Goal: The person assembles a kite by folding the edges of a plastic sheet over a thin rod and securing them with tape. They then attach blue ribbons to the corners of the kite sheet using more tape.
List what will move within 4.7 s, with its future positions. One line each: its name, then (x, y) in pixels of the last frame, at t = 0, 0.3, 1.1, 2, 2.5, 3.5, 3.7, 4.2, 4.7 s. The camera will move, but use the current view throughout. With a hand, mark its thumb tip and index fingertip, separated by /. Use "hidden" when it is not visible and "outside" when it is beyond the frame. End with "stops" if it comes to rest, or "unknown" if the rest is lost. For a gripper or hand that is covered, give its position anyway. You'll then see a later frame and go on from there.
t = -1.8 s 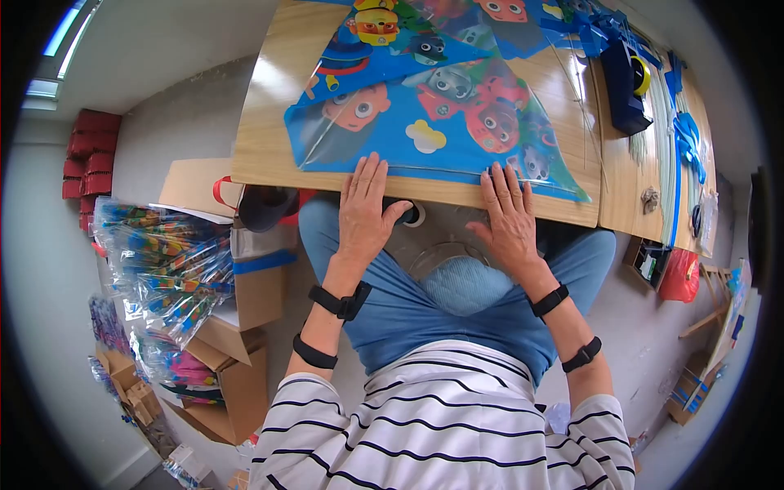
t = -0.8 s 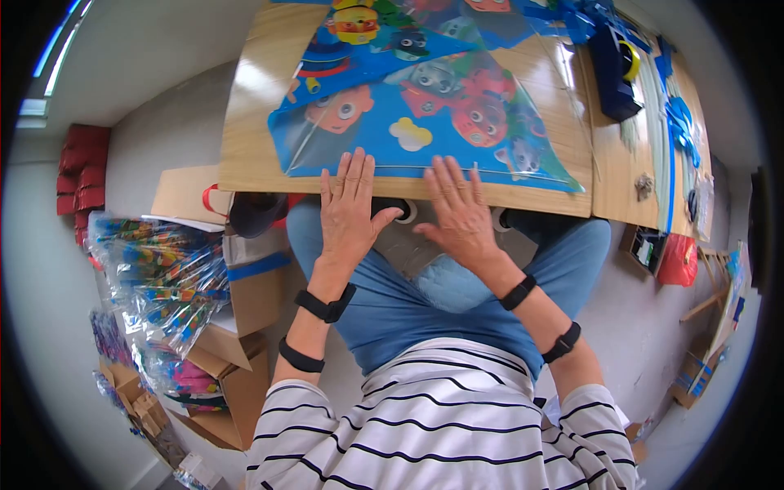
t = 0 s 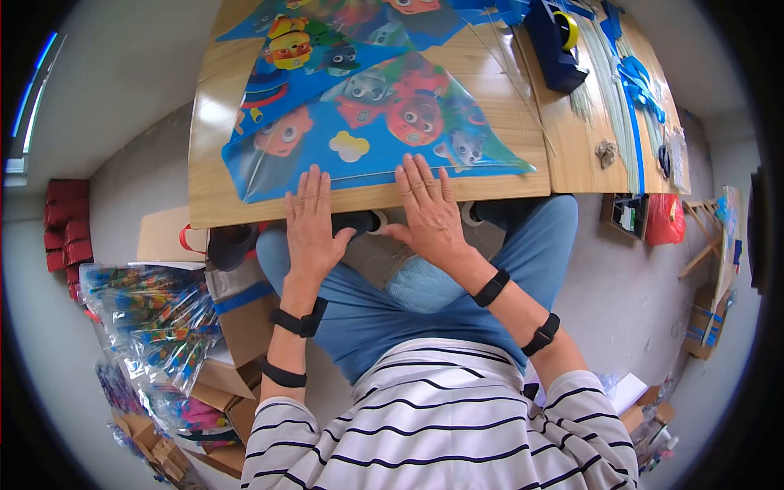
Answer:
blue cartoon-printed plastic kite: (349, 97) (349, 97) (349, 97) (349, 97) (349, 97) (378, 88) (382, 87) (387, 87) (377, 88)
left hand: (348, 229)/(325, 174) (379, 231)/(370, 173) (377, 230)/(363, 170) (336, 224)/(300, 173) (345, 224)/(310, 171) (511, 163)/(504, 158) stops
right hand: (386, 233)/(398, 168) (412, 221)/(439, 164) (453, 198)/(484, 158) (416, 209)/(432, 160) (433, 206)/(459, 159) (527, 165)/(529, 170) (527, 166)/(530, 172) (537, 161)/(540, 165) (528, 162)/(531, 166)

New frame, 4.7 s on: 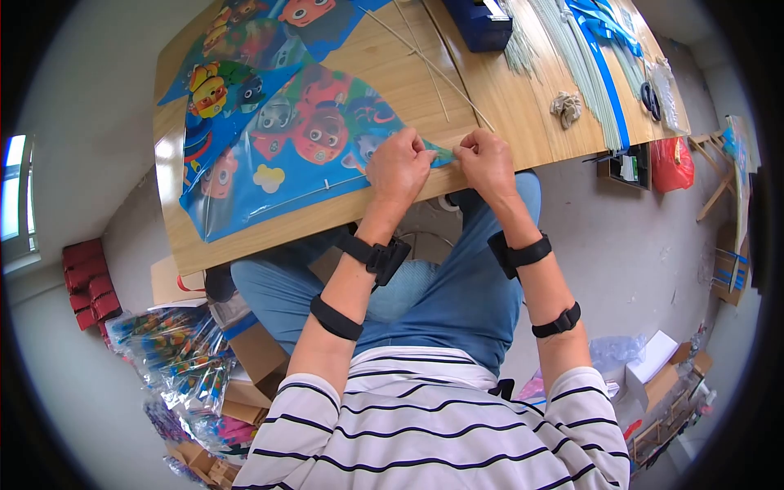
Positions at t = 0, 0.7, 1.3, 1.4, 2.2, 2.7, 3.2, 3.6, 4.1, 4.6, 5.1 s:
left hand: (431, 154)/(417, 153) (441, 151)/(432, 147) (442, 150)/(430, 148) (440, 149)/(429, 148) (439, 153)/(428, 149) (431, 155)/(424, 152) stops

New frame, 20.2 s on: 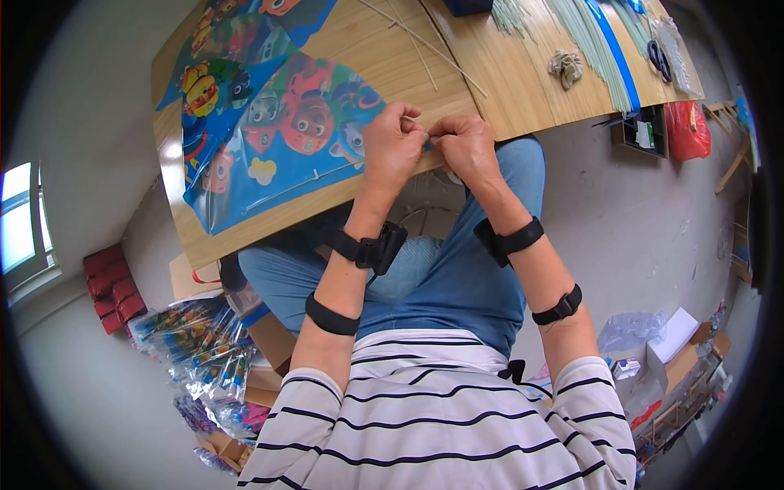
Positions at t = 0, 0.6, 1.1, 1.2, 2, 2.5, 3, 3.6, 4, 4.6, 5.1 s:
left hand: (419, 131)/(415, 115) (420, 129)/(415, 116) (388, 129)/(388, 121) (382, 136)/(383, 132) (397, 198)/(399, 203) (365, 200)/(366, 197) (360, 180)/(355, 175) (390, 166)/(388, 160) (407, 139)/(405, 134) (414, 132)/(410, 123) (416, 130)/(409, 117)
right hand: (434, 139)/(430, 134) (439, 138)/(433, 134) (451, 139)/(456, 135) (447, 135)/(453, 136) (412, 199)/(408, 196) (428, 185)/(443, 196) (420, 201)/(432, 204) (431, 198)/(445, 196) (430, 143)/(433, 142) (438, 143)/(433, 139) (436, 144)/(431, 139)

